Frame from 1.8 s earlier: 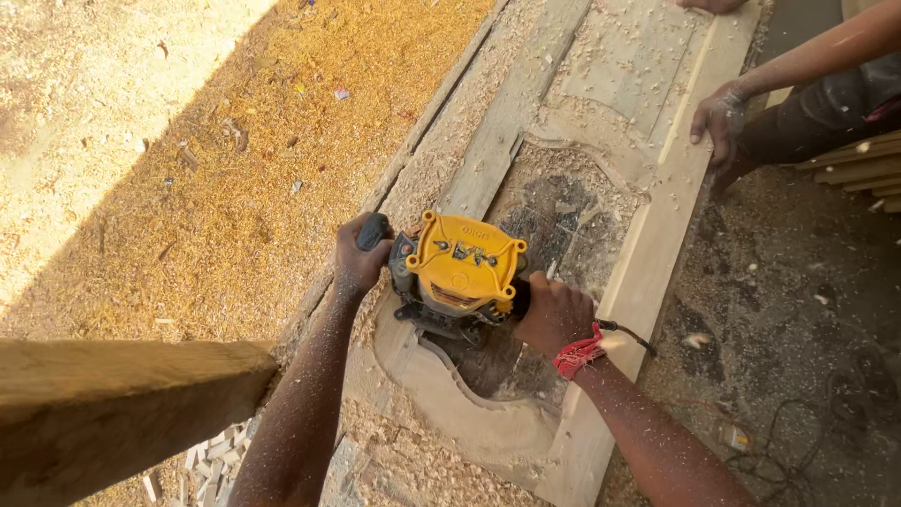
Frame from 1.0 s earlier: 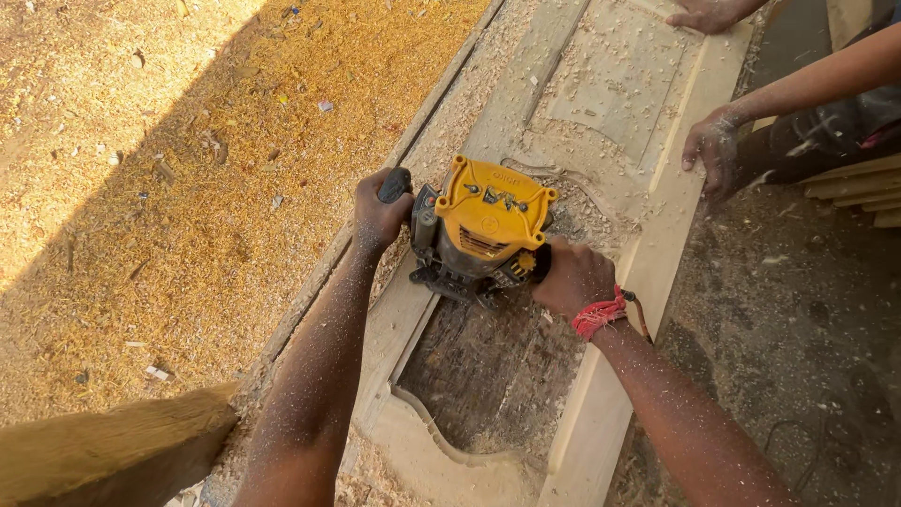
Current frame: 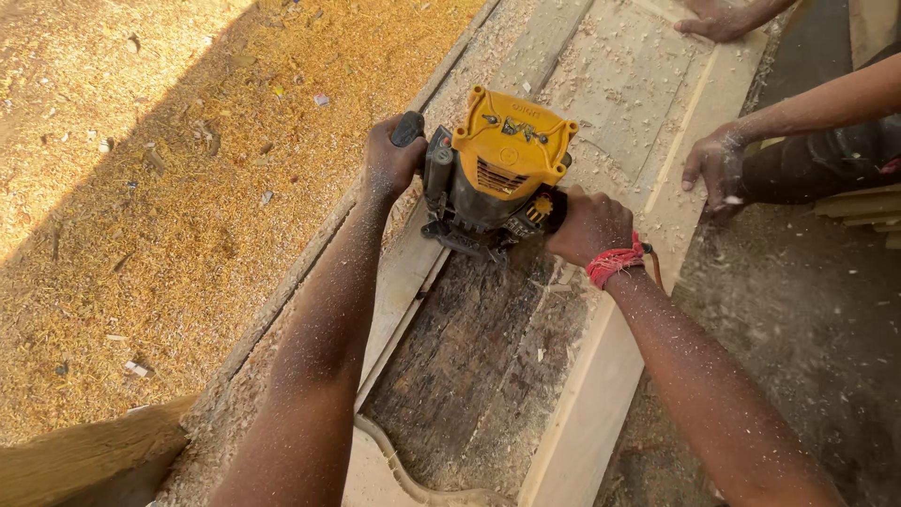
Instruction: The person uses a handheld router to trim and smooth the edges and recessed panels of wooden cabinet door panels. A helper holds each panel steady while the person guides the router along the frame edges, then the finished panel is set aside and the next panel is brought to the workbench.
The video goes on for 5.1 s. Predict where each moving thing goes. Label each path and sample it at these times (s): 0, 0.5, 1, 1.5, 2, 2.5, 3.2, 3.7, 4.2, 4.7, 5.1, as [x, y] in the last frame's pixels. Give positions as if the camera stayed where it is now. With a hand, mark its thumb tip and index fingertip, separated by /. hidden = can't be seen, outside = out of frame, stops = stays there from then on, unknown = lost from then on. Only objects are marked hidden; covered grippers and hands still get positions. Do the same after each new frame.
yellow and black handheld router: [497, 172] [507, 146] [620, 478] outside outside outside outside outside outside outside outside
left hand: [424, 138]/[424, 138] [448, 108]/[445, 105] [509, 481]/[497, 446] outside outside outside unknown
right hand: [547, 233]/[569, 209] [561, 194]/[581, 171] [676, 425]/[685, 385] outside outside outside outside outside outside outside outside

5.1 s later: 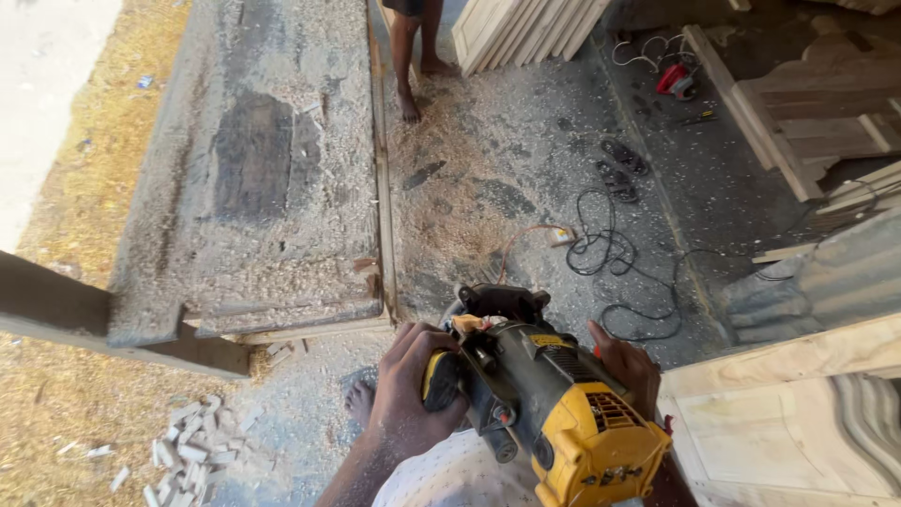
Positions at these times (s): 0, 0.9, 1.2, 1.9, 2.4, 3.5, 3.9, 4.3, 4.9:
yellow and black handheld router: [553, 394] [555, 385] [553, 385] [555, 381] [551, 380] [549, 370] [548, 366] [532, 357] [457, 260]
left hand: [456, 391]/[451, 350] [463, 393]/[455, 348] [465, 391]/[455, 349] [465, 392]/[455, 349] [463, 393]/[453, 349] [461, 395]/[449, 349] [460, 390]/[447, 345] [444, 379]/[429, 336] [369, 273]/[354, 241]
right hand: [588, 354]/[593, 321] [590, 356]/[594, 321] [591, 356]/[593, 321] [591, 353]/[594, 318] [590, 353]/[594, 317] [589, 354]/[589, 314] [586, 347]/[586, 309] [575, 338]/[568, 301] [499, 255]/[492, 219]

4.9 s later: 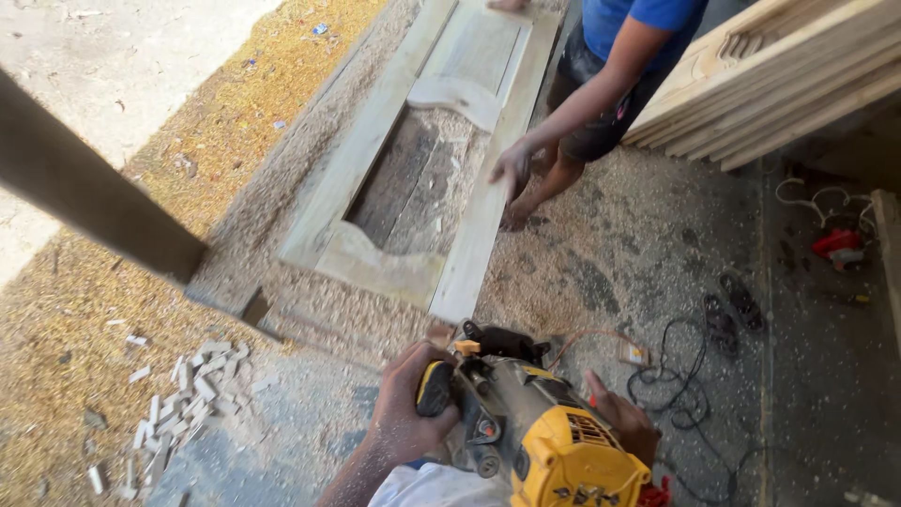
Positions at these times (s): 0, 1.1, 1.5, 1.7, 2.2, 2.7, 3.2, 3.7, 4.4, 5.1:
yellow and black handheld router: [542, 420] [429, 129] [411, 107] [413, 110] [405, 94] [406, 87] [413, 79] [410, 79] [434, 85] [469, 92]
left hand: [449, 409]/[449, 365] [377, 121]/[374, 117] [366, 87]/[363, 84] [366, 92]/[364, 90] [359, 79]/[359, 81] [360, 73]/[359, 75] [364, 69]/[363, 72] [364, 71]/[362, 74] [389, 74]/[388, 77] [423, 81]/[422, 83]
right hand: [584, 414]/[595, 372] [472, 141]/[471, 121] [450, 114]/[457, 101] [450, 120]/[459, 113] [444, 109]/[455, 100] [446, 103]/[455, 95] [451, 102]/[455, 91] [448, 95]/[455, 84] [476, 103]/[482, 92] [506, 111]/[513, 101]

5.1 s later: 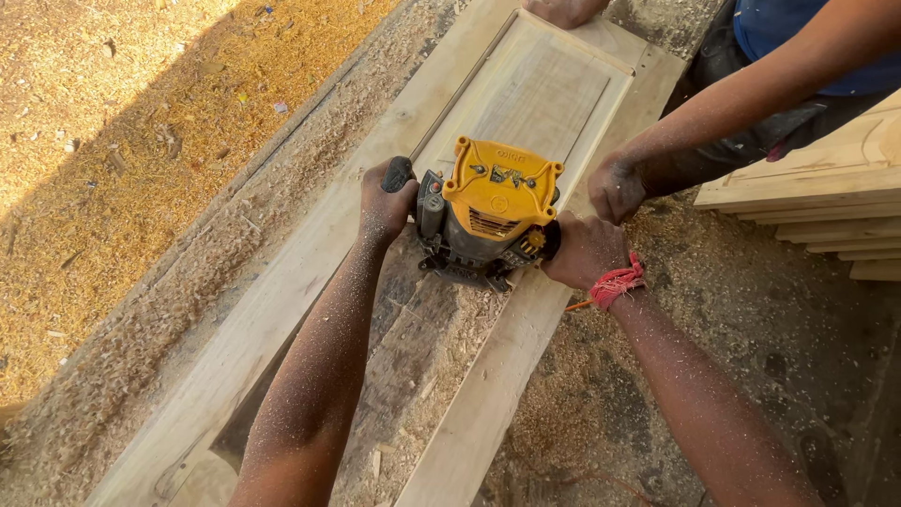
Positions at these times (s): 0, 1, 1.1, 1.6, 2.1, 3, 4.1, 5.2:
yellow and black handheld router: [489, 211] [539, 263] [544, 263] [533, 279] [502, 334] [439, 456] outside [266, 502]
left hand: [413, 182]/[412, 184] [463, 228]/[455, 226] [466, 226]/[457, 223] [461, 236]/[456, 232] [422, 296]/[417, 290] [343, 424]/[337, 414] outside/[281, 501] [165, 493]/[161, 479]
right hand: [544, 255]/[562, 236] [579, 313]/[602, 282] [582, 316]/[603, 288] [582, 327]/[601, 307] [553, 379]/[578, 364] [487, 495]/[518, 474] outside outside/[363, 490]

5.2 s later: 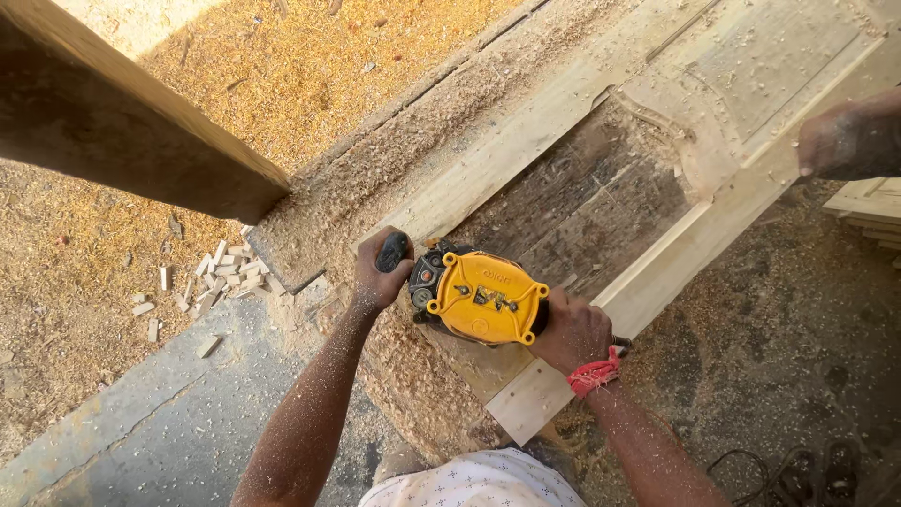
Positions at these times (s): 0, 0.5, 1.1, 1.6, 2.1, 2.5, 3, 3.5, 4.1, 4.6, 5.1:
yellow and black handheld router: [479, 296] [470, 252] [449, 231] [507, 178] [580, 126] [617, 92] [647, 59] [638, 292] outside outside outside
left hand: [410, 265]/[407, 255] [397, 224]/[395, 216] [387, 196]/[386, 185] [453, 134]/[452, 130] [521, 73]/[520, 68] [558, 41]/[554, 41] [601, 4]/[595, 5] [565, 241]/[567, 215] outside outside outside
right hand: [521, 322]/[553, 311] [519, 276]/[543, 266] [517, 265]/[530, 259] [557, 224]/[582, 214] [610, 171]/[631, 160] [645, 146]/[665, 133] [679, 112]/[699, 107] [680, 292]/[701, 269] outside outside outside

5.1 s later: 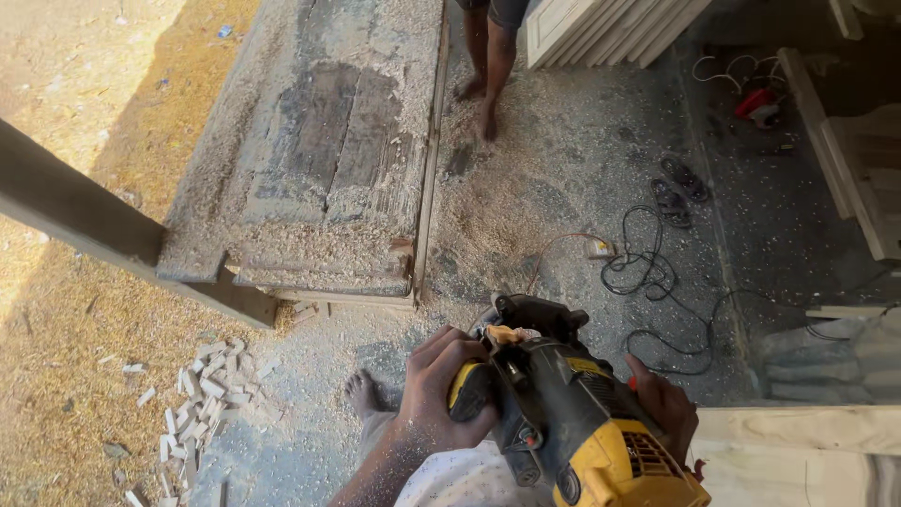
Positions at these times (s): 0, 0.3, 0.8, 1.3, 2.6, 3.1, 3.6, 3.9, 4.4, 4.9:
yellow and black handheld router: [580, 411] [567, 417] [564, 421] [554, 435] [555, 437] [556, 430] [558, 422] stops
left hand: [486, 397]/[481, 357] [467, 402]/[461, 365] [463, 405]/[458, 370] [451, 409]/[450, 369] [455, 404]/[454, 370] [453, 402]/[452, 367] [452, 394]/[451, 361] [451, 395]/[450, 362] [451, 395]/[447, 364] [446, 403]/[443, 368]
right hand: [626, 393]/[631, 357] [604, 387]/[616, 355] [603, 382]/[613, 351] [594, 387]/[605, 354] [595, 391]/[609, 359] [596, 389]/[608, 357] [595, 382]/[607, 348] stops

